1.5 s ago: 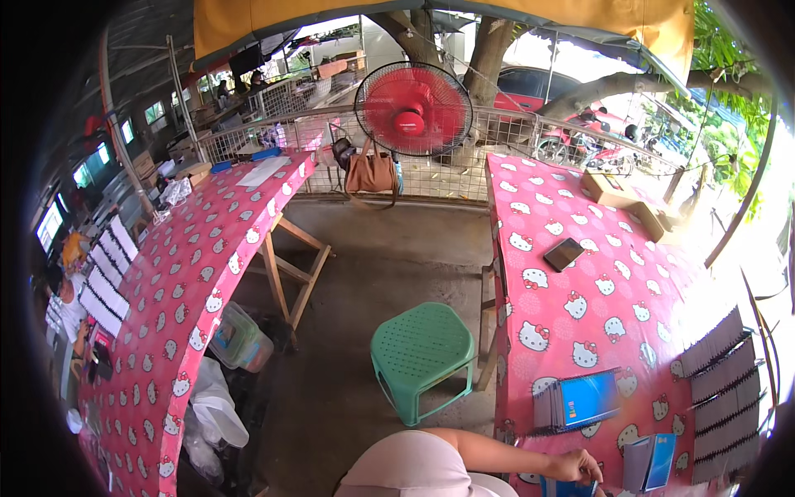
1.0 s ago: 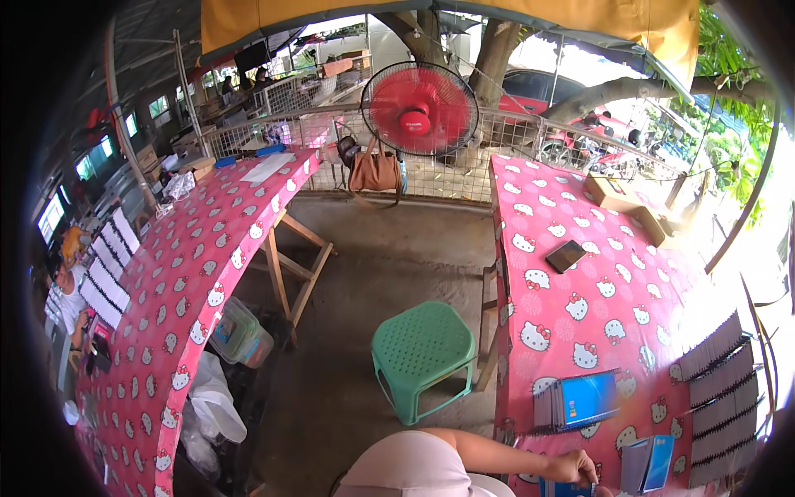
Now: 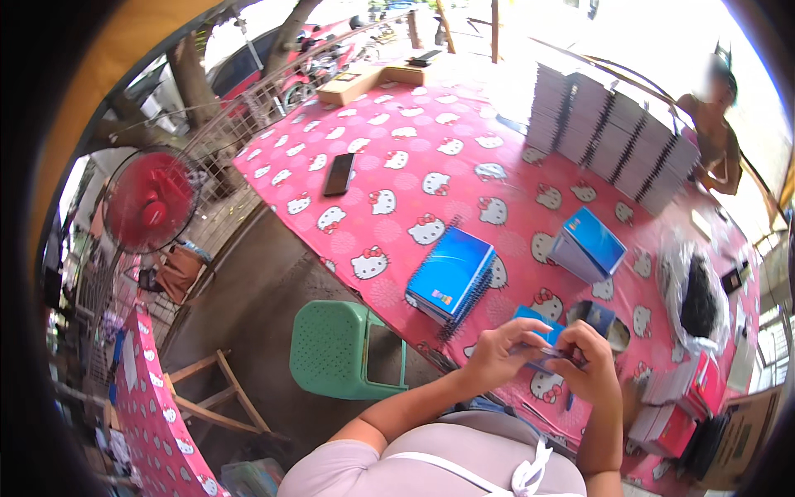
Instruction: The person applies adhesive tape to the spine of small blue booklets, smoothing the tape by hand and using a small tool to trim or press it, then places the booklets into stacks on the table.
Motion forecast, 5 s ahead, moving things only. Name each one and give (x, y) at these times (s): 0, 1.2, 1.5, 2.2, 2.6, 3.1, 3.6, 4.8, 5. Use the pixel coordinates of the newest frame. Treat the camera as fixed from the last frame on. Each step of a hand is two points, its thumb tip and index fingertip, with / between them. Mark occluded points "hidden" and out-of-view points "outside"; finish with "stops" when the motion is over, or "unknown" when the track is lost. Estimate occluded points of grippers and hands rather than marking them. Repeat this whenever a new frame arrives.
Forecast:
blue spiral notebook: (547, 355) (469, 250) (451, 264) stops
blue spiral notebook: (537, 323) (537, 323) (537, 323) (540, 334) (554, 341) (556, 336) (574, 336) (561, 338) (557, 338)
left hand: (537, 352)/(545, 326) (373, 272)/(385, 247) (402, 258)/(409, 256) outside (557, 403)/(580, 401) (521, 344)/(538, 305) (560, 343)/(560, 335) (554, 351)/(561, 338) (555, 353)/(560, 336)
right hand: (548, 361)/(561, 348) (493, 232)/(498, 213) (474, 242)/(483, 225) (563, 344)/(570, 345) (570, 351)/(578, 351) (548, 350)/(563, 347) (607, 382)/(613, 387) (564, 354)/(573, 348) (608, 341)/(625, 321)

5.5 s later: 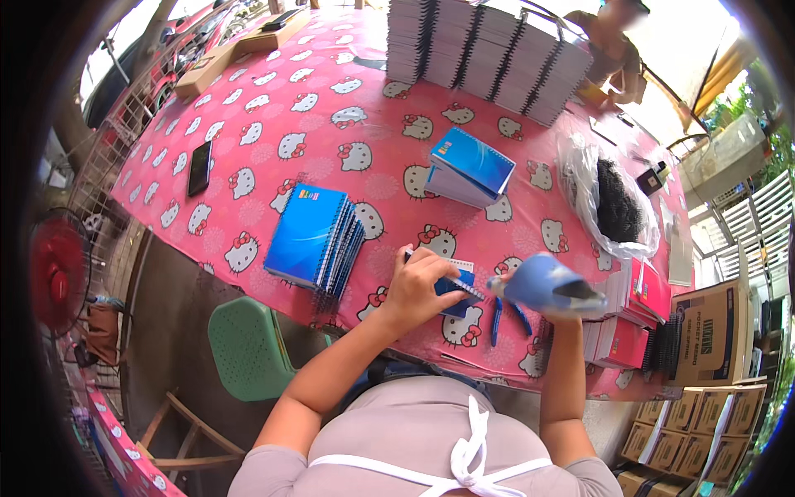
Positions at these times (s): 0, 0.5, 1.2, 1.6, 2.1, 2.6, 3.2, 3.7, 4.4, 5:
blue slide sandal: (547, 286) (484, 264) (461, 243) (504, 242) (503, 249) stops
blue-handled pliers: (503, 316) (503, 316) (503, 316) (503, 316) (460, 320) (446, 327) (507, 324) stops
blue spiral notebook: (452, 285) (439, 280) (441, 282) (448, 276) (422, 268) (435, 278) (304, 226) stops
blue spiral notebook: hidden hidden hidden hidden (454, 288) (454, 288) (435, 280) (436, 284) (437, 283) (435, 277)
left hand: (462, 292)/(456, 269) (435, 282)/(435, 258) (418, 266)/(417, 245) (429, 259)/(421, 250) (431, 291)/(428, 282) (421, 290)/(426, 285) (267, 241)/(265, 243) (398, 279)/(383, 244) (445, 293)/(444, 277) (456, 289)/(452, 276)
right hand: (515, 281)/(514, 259) (485, 278)/(490, 256) (467, 253)/(472, 233) (508, 268)/(530, 241) (459, 332)/(471, 302) (458, 317)/(442, 314) (472, 277)/(488, 271) (467, 281)/(476, 273) (452, 299)/(466, 282) (555, 299)/(565, 289)

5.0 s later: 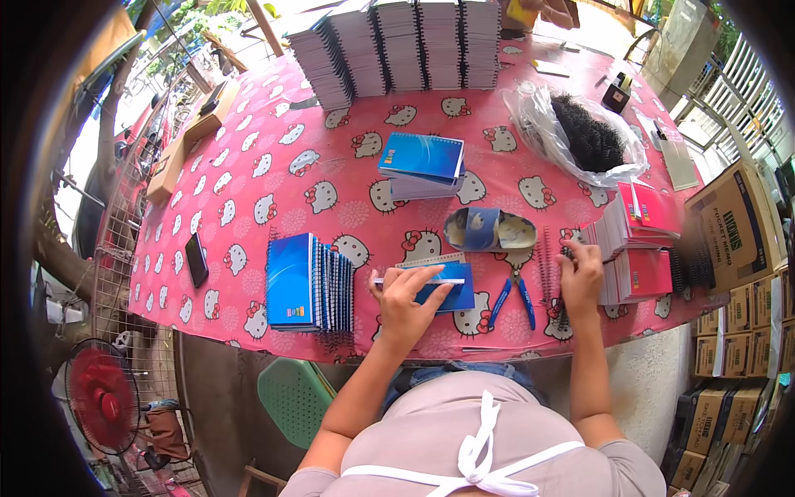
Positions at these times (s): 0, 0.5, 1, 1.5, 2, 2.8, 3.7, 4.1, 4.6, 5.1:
blue slide sandal: (489, 231) (489, 231) (489, 231) (507, 266) (478, 240) (467, 233) (468, 225) stops
blue-handled pliers: (513, 292) (513, 292) (513, 292) (513, 292) (513, 292) (513, 292) (433, 330) (474, 311) (497, 324) (497, 324)
blue spiral notebook: (425, 282) (431, 286) (429, 288) (436, 285) (436, 281) (426, 290) (430, 282) (308, 300) (295, 287) (285, 275)
blue spiral notebook: hidden hidden hidden hidden hidden hidden (356, 311) (356, 311) (407, 308) (427, 285)
left hand: (449, 286)/(441, 276) (449, 289)/(438, 280) (442, 295)/(439, 282) (450, 293)/(436, 282) (442, 284)/(430, 257) (407, 285)/(403, 264) (433, 298)/(421, 291) (308, 311)/(274, 303) (310, 249)/(300, 214) (445, 283)/(447, 272)
right hand: (557, 258)/(563, 244) (473, 289)/(469, 279) (463, 290)/(466, 272) (495, 252)/(499, 245) (485, 245)/(486, 224) (495, 228)/(497, 209) (457, 329)/(460, 299) (495, 308)/(503, 290) (465, 275)/(483, 261) (488, 274)/(502, 256)

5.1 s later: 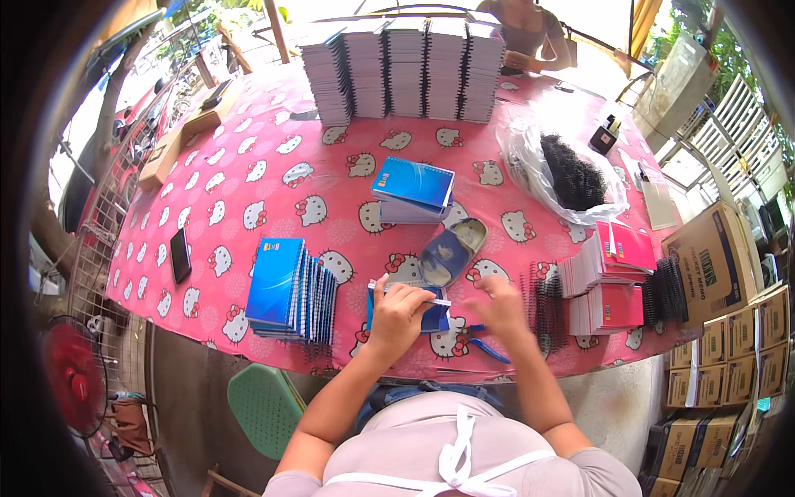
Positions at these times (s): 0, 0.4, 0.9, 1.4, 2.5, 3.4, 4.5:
blue slide sandal: (452, 252) (452, 252) (452, 252) (452, 252) (452, 252) (485, 292) (473, 254)
left hand: (427, 306)/(430, 295) (436, 310)/(436, 299) (440, 311)/(437, 302) (440, 311)/(436, 300) (434, 310)/(431, 300) (448, 317)/(436, 304) (411, 296)/(403, 286)
right hand: (468, 301)/(483, 285) (477, 306)/(475, 294) (460, 307)/(455, 300) (462, 305)/(456, 296) (442, 310)/(450, 305) (498, 296)/(498, 275) (491, 284)/(500, 252)

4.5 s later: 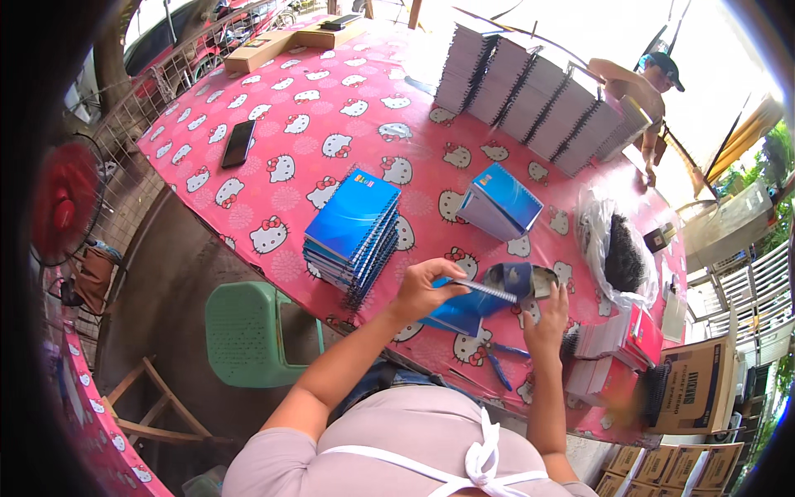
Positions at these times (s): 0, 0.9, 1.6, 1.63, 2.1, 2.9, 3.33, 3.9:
blue-handled pliers: (496, 357) (477, 344) (488, 353) (489, 353) (496, 359) stops
blue spiral notebook: (475, 298) (476, 284) (354, 230) (353, 230) (348, 226) stops
blue spiral notebook: hidden (427, 302) (427, 302) (427, 302) (444, 299) (452, 304) (462, 300) (460, 304)
left hand: (464, 291)/(463, 278) (460, 297)/(455, 293) (299, 230)/(316, 227) (297, 233)/(314, 230) (269, 278)/(276, 239) (439, 303)/(438, 261) (471, 312)/(470, 304) (475, 318)/(471, 307)
right hand: (523, 314)/(546, 290) (482, 342)/(478, 336) (401, 171)/(384, 186) (401, 172)/(382, 187) (456, 278)/(469, 277) (457, 317)/(470, 311) (563, 312)/(571, 316) (491, 322)/(492, 313)

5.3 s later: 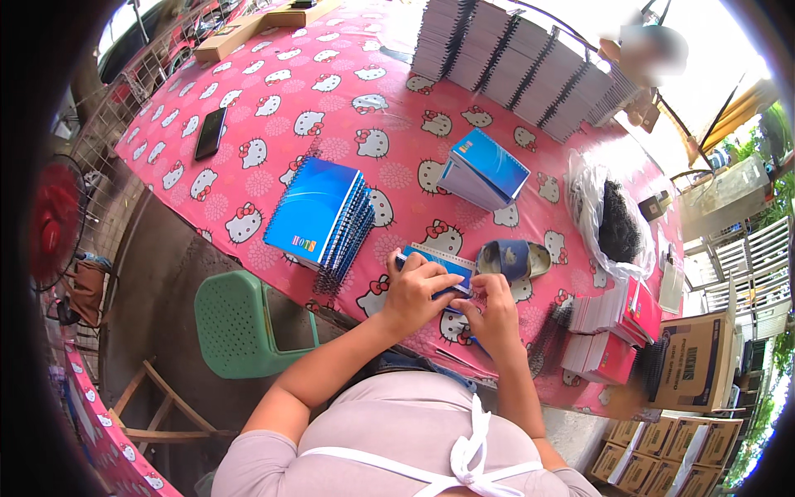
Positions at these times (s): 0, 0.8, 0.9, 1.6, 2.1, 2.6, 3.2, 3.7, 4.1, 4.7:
blue slide sandal: (513, 260) (560, 283) (506, 287) (479, 263) (522, 237) (515, 245) stops
blue-handled pliers: (476, 343) (476, 343) (476, 343) (476, 343) (476, 343) (492, 325) (493, 320) (543, 333) stops
blue spiral notebook: (440, 278) (449, 287) (448, 284) (441, 284) (448, 278) (447, 263) (402, 265) (298, 210) (303, 205) (303, 205)
blue spiral notebook: hidden hidden hidden hidden hidden (463, 293) (463, 293) (449, 281) (465, 291) (490, 285)
left hand: (453, 295)/(457, 280) (453, 298)/(450, 282) (454, 298)/(451, 283) (433, 268)/(438, 242) (424, 265)/(426, 253) (445, 283)/(436, 276) (384, 265)/(382, 251) (340, 181)/(344, 141) (418, 280)/(410, 231) (457, 294)/(452, 288)
right hand: (462, 293)/(474, 287) (524, 279)/(531, 265) (509, 292)/(512, 279) (491, 274)/(498, 261) (526, 267)/(537, 246) (477, 338)/(494, 308) (471, 332)/(484, 314) (448, 279)/(472, 272) (454, 291)/(469, 287) (540, 318)/(555, 319)

